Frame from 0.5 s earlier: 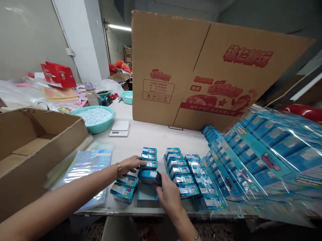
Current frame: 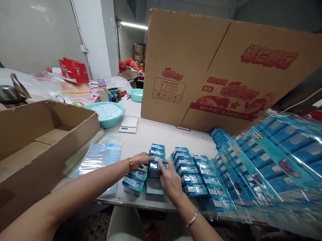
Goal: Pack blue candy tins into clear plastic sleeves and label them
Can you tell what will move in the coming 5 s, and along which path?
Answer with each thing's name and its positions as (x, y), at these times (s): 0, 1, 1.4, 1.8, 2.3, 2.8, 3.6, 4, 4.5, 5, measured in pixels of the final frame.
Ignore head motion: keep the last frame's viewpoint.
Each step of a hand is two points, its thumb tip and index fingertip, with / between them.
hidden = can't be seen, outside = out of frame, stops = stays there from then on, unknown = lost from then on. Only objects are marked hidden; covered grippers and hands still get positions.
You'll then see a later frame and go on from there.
blue cardboard display tray: (155, 183) (155, 183) (155, 183) (155, 183) (155, 183) (162, 168) (158, 177) (157, 177) (154, 180) (154, 173)
pair of blue candy tins: (135, 182) (158, 185) (155, 176) (151, 176) (152, 176) (158, 177) (157, 189) (158, 189) (154, 194) hidden
left hand: (160, 157)/(155, 161) (156, 194)/(163, 171) (151, 184)/(154, 161) (152, 186)/(152, 181) (153, 187)/(151, 177) (160, 173)/(149, 158) unknown
right hand: (164, 174)/(158, 160) (163, 195)/(168, 180) (157, 191)/(167, 177) (155, 190)/(166, 175) (157, 196)/(164, 174) (163, 176)/(166, 162) (157, 175)/(163, 160) (165, 164)/(163, 158) (153, 168)/(158, 154) (141, 181)/(145, 164)

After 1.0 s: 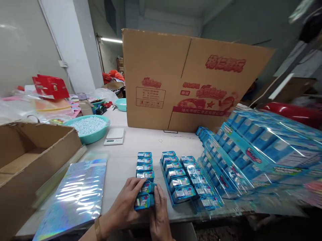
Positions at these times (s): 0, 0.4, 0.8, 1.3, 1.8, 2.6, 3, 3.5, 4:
blue cardboard display tray: (145, 185) (145, 185) (145, 185) (145, 185) (148, 175) (145, 187) (145, 187) (142, 191) (142, 183)
row of four blue candy tins: (144, 166) (144, 166) (144, 166) (144, 166) (145, 162) (145, 169) (143, 171) (142, 173) (141, 169)
pair of blue candy tins: (144, 195) (140, 186) (138, 187) (140, 186) (145, 187) (144, 200) (146, 200) (143, 206) hidden
left hand: (145, 206)/(149, 179) (139, 196)/(139, 171) (140, 198)/(142, 192) (141, 199)/(140, 188) (147, 181)/(136, 168) unknown
right hand: (152, 205)/(155, 188) (146, 202)/(155, 185) (145, 202)/(154, 183) (148, 208)/(153, 182) (150, 185)/(153, 169) (143, 184)/(150, 167) (151, 171)/(150, 165) (140, 178)/(144, 161) (127, 194)/(132, 175)

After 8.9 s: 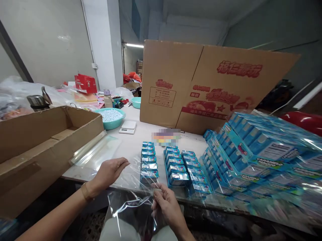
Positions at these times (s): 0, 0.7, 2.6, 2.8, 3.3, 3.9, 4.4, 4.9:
blue cardboard display tray: (149, 165) (149, 165) (144, 151) (145, 148) stops
clear plastic sleeve: (132, 199) (152, 194) (148, 128) (149, 124) (150, 131) (147, 136) (148, 135) (148, 138)
left hand: (130, 163)/(127, 166) (149, 153)/(141, 161) (133, 143)/(134, 147) (137, 136)/(137, 137) (140, 137)/(139, 141) (140, 137)/(140, 141) (142, 137)/(139, 142) (143, 139)/(140, 143)
right hand: (153, 189)/(151, 188) (199, 170)/(179, 155) (154, 141)/(156, 149) (154, 131)/(157, 139) (152, 140)/(151, 142) (152, 141)/(150, 145) (153, 137)/(151, 139) (154, 137)/(153, 142)

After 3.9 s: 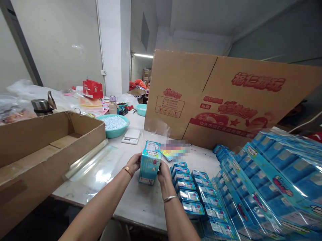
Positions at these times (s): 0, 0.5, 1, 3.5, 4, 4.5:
blue cardboard display tray: (150, 163) (151, 163) (152, 163) hidden (149, 183) (147, 191)
row of four blue candy tins: hidden hidden hidden hidden (149, 168) (147, 175)
pair of blue candy tins: hidden hidden hidden hidden (149, 193) (146, 207)
clear plastic sleeve: (153, 149) (154, 148) (154, 151) hidden (149, 194) (146, 196)

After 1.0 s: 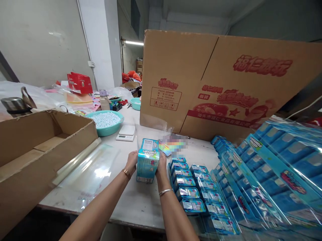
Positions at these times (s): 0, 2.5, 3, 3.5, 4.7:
blue cardboard display tray: (148, 161) hidden (146, 183) (144, 192) (145, 196)
row of four blue candy tins: hidden hidden (145, 167) (144, 173) (145, 178)
pair of blue candy tins: hidden hidden (146, 194) (144, 209) (146, 216)
clear plastic sleeve: (150, 149) hidden (146, 195) (144, 197) (145, 198)

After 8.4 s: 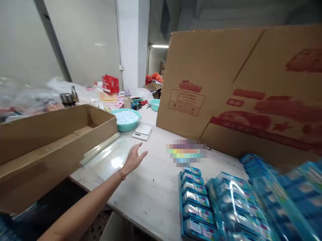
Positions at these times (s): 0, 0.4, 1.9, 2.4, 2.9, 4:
blue tray of six candy tins: (196, 204) (194, 199) (179, 199) stops
clear plastic sleeve: (111, 161) (111, 161) (110, 159) (111, 165) (106, 167) (144, 239)
left hand: (145, 150)/(141, 143) (115, 156)/(112, 158) (115, 156)/(113, 161) (114, 157)/(112, 163) (108, 148)/(108, 154) (142, 191)/(142, 184)

